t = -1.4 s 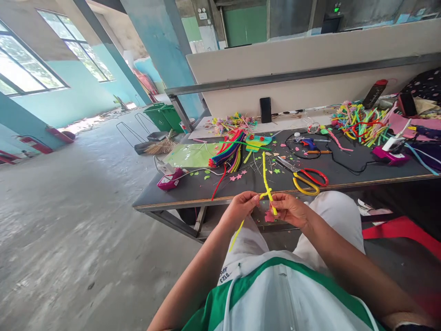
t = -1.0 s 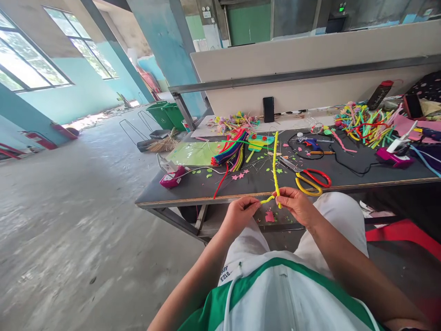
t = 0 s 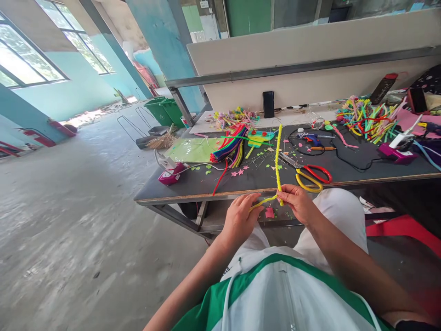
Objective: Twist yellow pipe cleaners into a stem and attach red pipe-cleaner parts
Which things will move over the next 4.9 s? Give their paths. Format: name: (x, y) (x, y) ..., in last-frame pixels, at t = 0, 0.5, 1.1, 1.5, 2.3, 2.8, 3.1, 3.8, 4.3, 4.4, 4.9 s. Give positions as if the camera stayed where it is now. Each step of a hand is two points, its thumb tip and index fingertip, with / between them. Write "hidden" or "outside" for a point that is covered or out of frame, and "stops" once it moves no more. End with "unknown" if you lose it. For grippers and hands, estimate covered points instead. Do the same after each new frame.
yellow pipe-cleaner stem on wire loop: (277, 167) (280, 171) (277, 170) (280, 168) (287, 169) (284, 170) (286, 170) (288, 170) (287, 169) (288, 168) (279, 168)
left hand: (262, 207)/(264, 198) (270, 210)/(273, 212) (272, 214)/(276, 216) (272, 214)/(274, 215) (270, 213)/(272, 215) (267, 206)/(271, 206) (275, 208)/(277, 211) (274, 205)/(273, 207) (277, 205)/(276, 206) (278, 206)/(277, 207) (278, 206)/(278, 211)

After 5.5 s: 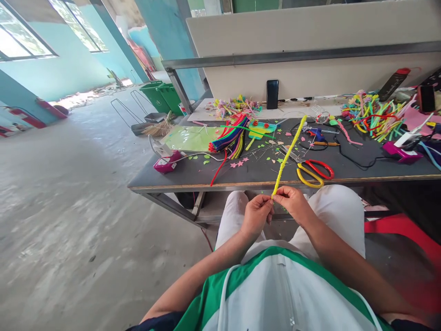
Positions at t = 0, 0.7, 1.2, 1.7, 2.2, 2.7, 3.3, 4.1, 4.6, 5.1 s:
yellow pipe-cleaner stem on wire loop: (284, 163) (283, 161) (280, 158) (282, 156) (276, 159) (268, 166) (268, 170) (259, 176) (251, 181) (247, 181)
left hand: (273, 200)/(273, 204) (272, 198)/(271, 202) (274, 198)/(271, 204) (277, 198)/(277, 202) (277, 203)/(276, 204) (269, 205)/(272, 207) (267, 209)/(272, 209) (268, 207)/(270, 209) (270, 214)/(276, 210) (267, 210)/(272, 207)
right hand: (272, 196)/(273, 197) (271, 196)/(274, 195) (275, 197)/(278, 196) (277, 193)/(281, 193) (275, 193)/(279, 194) (271, 200)/(276, 202) (273, 200)/(277, 200) (269, 208)/(274, 207) (270, 215)/(272, 213) (271, 215)/(270, 211)

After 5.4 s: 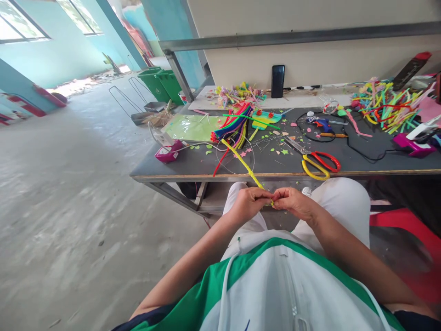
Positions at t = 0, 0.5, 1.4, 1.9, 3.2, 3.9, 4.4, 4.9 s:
yellow pipe-cleaner stem on wire loop: (249, 170) (247, 169) (244, 167) (244, 168) (250, 159) (254, 158) (240, 164) (255, 153)
left hand: (270, 200)/(275, 198) (269, 199)/(274, 196) (261, 186)/(264, 185) (267, 188)/(267, 189) (274, 195)/(269, 196) (268, 187)/(270, 178) (274, 195)/(274, 194) (272, 194)/(273, 190)
right hand: (273, 206)/(274, 202) (272, 202)/(272, 200) (276, 194)/(278, 193) (271, 196)/(271, 193) (279, 191)/(278, 195) (280, 192)/(279, 194) (273, 196)/(272, 199) (280, 190)/(277, 192)

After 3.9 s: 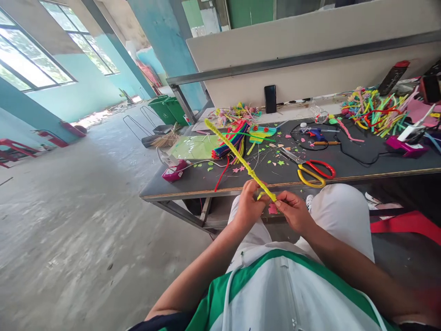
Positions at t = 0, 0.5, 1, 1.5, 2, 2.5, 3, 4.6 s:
yellow pipe-cleaner stem on wire loop: (251, 172) (238, 178) (250, 167) (232, 179) (255, 165) (267, 163) (271, 154) (251, 166)
left hand: (266, 198)/(266, 190) (271, 205)/(271, 205) (269, 204)/(270, 201) (281, 195)/(274, 196) (282, 188)/(281, 191) (270, 192)/(265, 196) (262, 192)/(259, 197) (276, 203)/(274, 204)
right hand: (276, 202)/(276, 204) (271, 206)/(270, 210) (277, 200)/(275, 202) (272, 209)/(267, 210) (278, 199)/(277, 203) (280, 195)/(281, 202) (289, 192)/(291, 198) (276, 202)/(275, 208)

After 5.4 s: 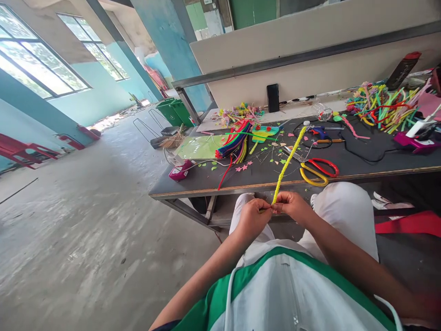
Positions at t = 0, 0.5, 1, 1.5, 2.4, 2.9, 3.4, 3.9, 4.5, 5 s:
yellow pipe-cleaner stem on wire loop: (283, 173) (284, 173) (286, 172) (287, 172) (298, 169) (294, 152) (279, 145) (307, 160) (310, 170) (309, 167)
left hand: (271, 209)/(272, 213) (268, 209)/(271, 210) (269, 208)/(273, 212) (274, 209)/(272, 213) (271, 211)/(271, 215) (266, 196)/(266, 202) (259, 187)/(261, 196) (267, 191)/(273, 192) (267, 198)/(275, 195) (268, 194)/(276, 197)
right hand: (271, 205)/(274, 207) (270, 205)/(270, 205) (273, 202)/(274, 205) (274, 206)/(274, 208) (274, 207)/(271, 207) (270, 188)/(268, 194) (265, 188)/(265, 188) (271, 188)/(272, 186) (270, 191)/(273, 191) (274, 191)/(275, 190)

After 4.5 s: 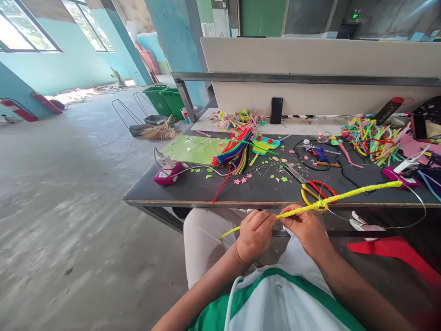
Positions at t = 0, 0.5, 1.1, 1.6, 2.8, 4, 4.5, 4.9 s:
yellow pipe-cleaner stem on wire loop: (322, 202) (321, 198) (307, 182) (306, 186) (265, 163) (288, 159) (281, 159) (280, 155)
left hand: (272, 225)/(281, 222) (274, 221)/(282, 225) (282, 215)/(284, 222) (283, 220)/(281, 226) (266, 190)/(265, 198) (279, 193)/(277, 198) (278, 193)/(278, 200) (268, 188)/(271, 192)
right hand: (278, 218)/(280, 218) (280, 218)/(281, 216) (285, 212)/(287, 214) (284, 220)/(288, 221) (267, 187)/(271, 188) (277, 187)/(279, 192) (277, 187)/(276, 192) (275, 180)/(274, 183)

